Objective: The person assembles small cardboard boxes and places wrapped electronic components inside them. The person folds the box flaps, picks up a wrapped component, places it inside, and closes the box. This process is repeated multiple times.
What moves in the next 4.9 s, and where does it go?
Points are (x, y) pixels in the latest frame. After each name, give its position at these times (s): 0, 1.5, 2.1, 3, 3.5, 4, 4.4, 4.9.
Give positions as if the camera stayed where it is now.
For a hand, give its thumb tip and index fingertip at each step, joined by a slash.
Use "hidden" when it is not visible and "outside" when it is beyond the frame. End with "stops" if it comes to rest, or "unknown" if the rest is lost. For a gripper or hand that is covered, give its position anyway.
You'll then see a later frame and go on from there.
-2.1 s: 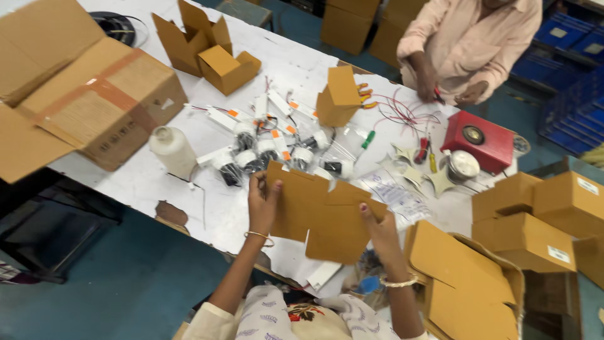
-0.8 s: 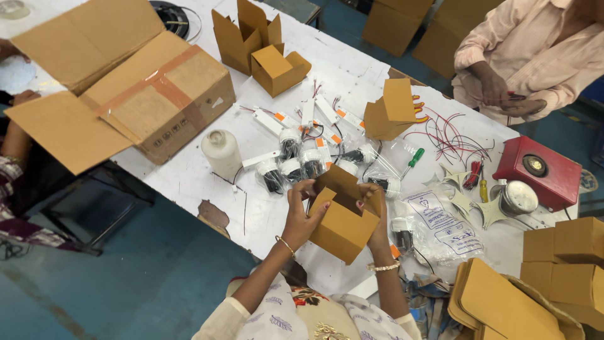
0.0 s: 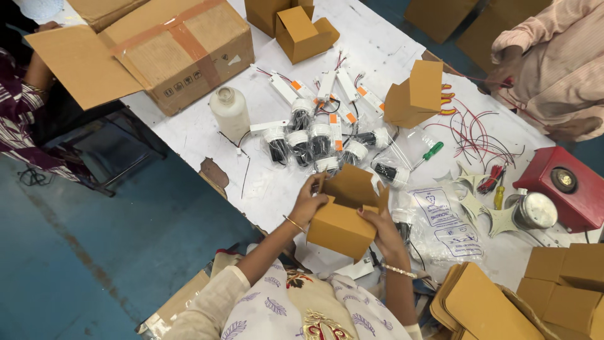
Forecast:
small brown cardboard box: (346, 213) (350, 219) (350, 218) (345, 227) (335, 246) (332, 251) stops
left hand: (326, 198)/(328, 177) (335, 220)/(332, 217) (333, 222)/(335, 220) (345, 210)/(340, 205) (341, 212)/(342, 200) (334, 232)/(336, 215) (330, 238)/(327, 217) (332, 237)/(330, 218)
right hand: (360, 211)/(377, 184) (356, 224)/(369, 209) (351, 222)/(368, 196) (350, 215)/(355, 202) (349, 223)/(345, 218) (338, 237)/(332, 222) (337, 247)/(341, 225) (337, 247)/(337, 224)

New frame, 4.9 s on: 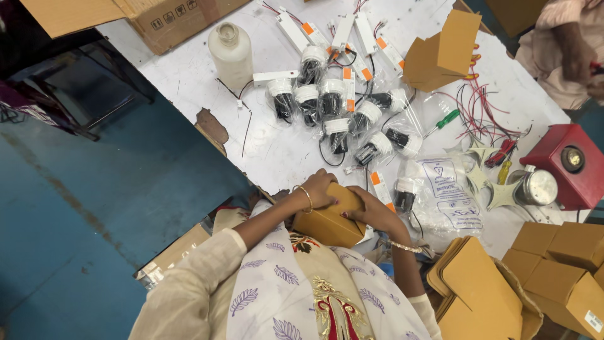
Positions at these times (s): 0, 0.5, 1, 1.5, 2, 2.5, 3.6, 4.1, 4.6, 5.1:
small brown cardboard box: (332, 216) (329, 217) (336, 131) outside outside stops
small brown cardboard box: (481, 291) (481, 291) (481, 291) (481, 291) (511, 305) (529, 308) (387, 153) (392, 168) (375, 161) (353, 157)
left hand: (336, 203)/(335, 183) (330, 220)/(333, 182) (310, 146)/(316, 101) (259, 9)/(268, 25) (296, 74)/(305, 79) (284, 89)/(292, 91) (317, 125)/(320, 121) (346, 193)/(362, 157) (343, 156)/(340, 99) (325, 149)/(327, 112)
right hand: (343, 215)/(344, 191) (343, 205)/(341, 187) (437, 203)/(436, 194) (448, 245)/(450, 239) (446, 263)/(471, 271) (484, 269)/(489, 272) (419, 170)/(455, 148) (411, 164)/(440, 141) (396, 165)/(404, 134) (369, 166)/(387, 129)

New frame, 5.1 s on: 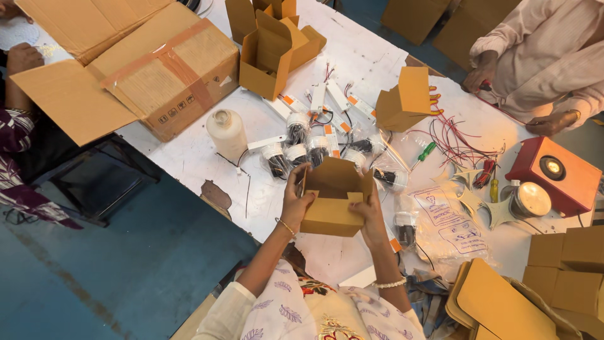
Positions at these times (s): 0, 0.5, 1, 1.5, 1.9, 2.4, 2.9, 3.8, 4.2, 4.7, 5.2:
small brown cardboard box: (335, 198) (327, 189) (335, 196) (334, 206) (335, 207) (334, 210) (329, 216) (333, 220) (331, 205) (259, 76) (251, 85)
small brown cardboard box: (505, 306) (505, 306) (505, 306) (505, 306) (505, 306) (505, 306) (505, 306) (505, 306) (505, 306) (505, 306) (513, 325)
left hand: (315, 196)/(310, 164) (309, 185)/(307, 157) (314, 178)/(313, 157) (330, 206)/(313, 171) (322, 210)/(319, 175) (330, 205)/(320, 178) (325, 202)/(325, 186) (333, 223)/(328, 194) (321, 235)/(326, 185) (233, 106)/(255, 96) (248, 112)/(260, 110)
right hand: (355, 203)/(364, 170) (341, 192)/(339, 178) (354, 204)/(361, 189) (349, 209)/(357, 188) (351, 209)/(356, 191) (343, 216)/(358, 193) (339, 214)/(347, 206) (343, 224)/(338, 198) (374, 201)/(378, 187) (441, 246)/(444, 239) (489, 286)/(496, 287)

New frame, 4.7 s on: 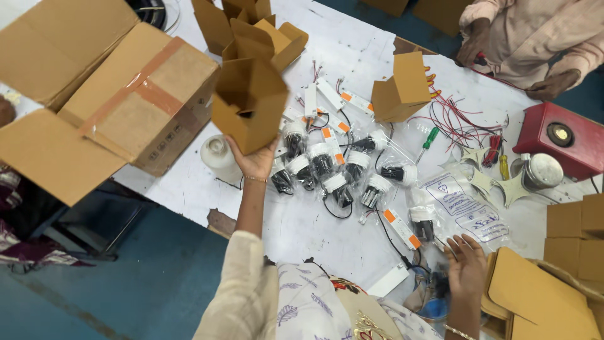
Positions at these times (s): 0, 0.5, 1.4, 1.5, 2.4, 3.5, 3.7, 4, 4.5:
small brown cardboard box: (538, 298) (555, 318) outside outside (396, 240) (381, 241) (378, 234) (367, 246) (383, 234)
left hand: (226, 137)/(247, 120) (241, 132)/(253, 127) (334, 195)/(341, 195) (368, 217)/(377, 213) (361, 241)/(360, 212) (357, 222)/(334, 184) (354, 214)/(333, 182) (346, 217)/(330, 191) (353, 223)/(352, 193)
right hand: (464, 245)/(465, 237) (519, 282)/(526, 281) outside outside (423, 214)/(452, 179) (412, 222)/(416, 190) (404, 218)/(401, 187) (377, 224)/(386, 193) (391, 231)/(403, 198)

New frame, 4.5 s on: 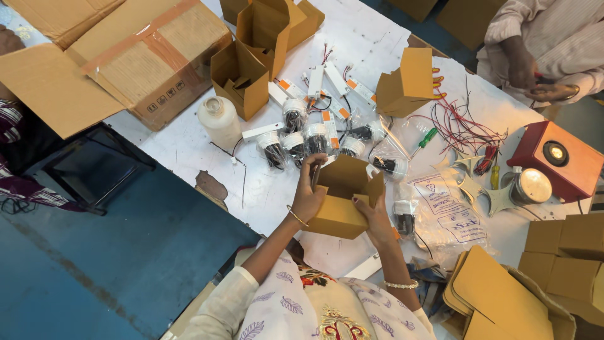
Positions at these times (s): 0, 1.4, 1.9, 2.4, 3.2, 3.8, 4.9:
small brown cardboard box: (343, 197) (336, 203) (332, 209) (329, 213) (335, 220) (314, 50) (316, 51)
small brown cardboard box: (498, 297) (498, 297) (498, 297) (498, 297) (498, 297) (498, 297) (549, 315)
left hand: (321, 189)/(323, 158) (329, 203)/(328, 168) (327, 195)/(331, 176) (326, 211)/(331, 185) (329, 248)/(339, 190) (274, 70)/(300, 71) (274, 153)/(277, 149)
right hand: (356, 201)/(374, 173) (343, 201)/(354, 184) (347, 202)/(349, 189) (331, 213)/(338, 190) (360, 199)/(362, 182) (428, 230)/(428, 223) (498, 272)/(500, 283)

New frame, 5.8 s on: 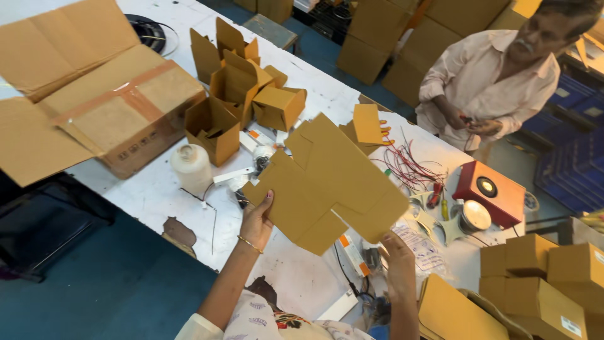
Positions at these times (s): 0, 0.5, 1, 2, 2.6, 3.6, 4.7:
small brown cardboard box: (326, 184) (317, 229) (314, 227) (324, 247) (315, 264) (336, 243) (335, 255)
left hand: (269, 195)/(273, 188) (288, 222)/(288, 215) (303, 224)/(287, 192) (324, 281)/(322, 245) (325, 272)/(316, 257) (337, 280)/(344, 251) (316, 255)/(316, 218)
right hand: (391, 235)/(390, 228) (342, 212)/(370, 191) (333, 226)/(337, 201) (349, 234)/(348, 211) (332, 245)/(330, 217) (358, 240)/(361, 239) (340, 255)/(346, 237)

